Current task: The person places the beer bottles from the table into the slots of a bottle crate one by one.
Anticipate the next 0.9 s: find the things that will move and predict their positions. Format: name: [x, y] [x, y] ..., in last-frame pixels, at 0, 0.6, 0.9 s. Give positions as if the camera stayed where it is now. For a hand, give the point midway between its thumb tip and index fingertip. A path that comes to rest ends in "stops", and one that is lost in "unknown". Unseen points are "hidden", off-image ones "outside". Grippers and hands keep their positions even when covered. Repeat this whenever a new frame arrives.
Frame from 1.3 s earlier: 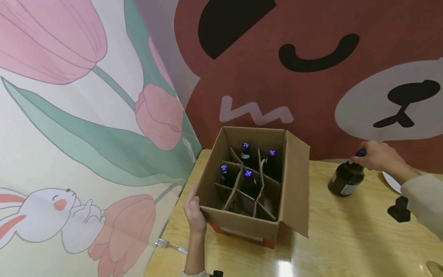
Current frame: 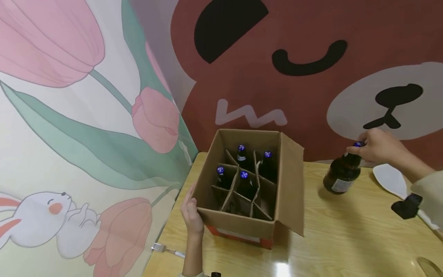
brown beer bottle with blue cap: [343, 171] [341, 166] [339, 161]
right hand: [356, 154] [351, 142] [346, 131]

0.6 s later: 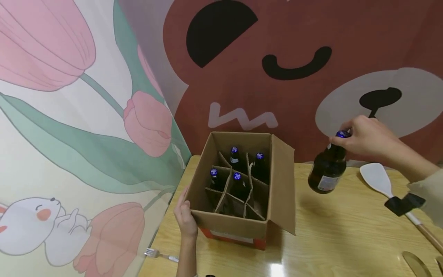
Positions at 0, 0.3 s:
right hand: [338, 143] [333, 132]

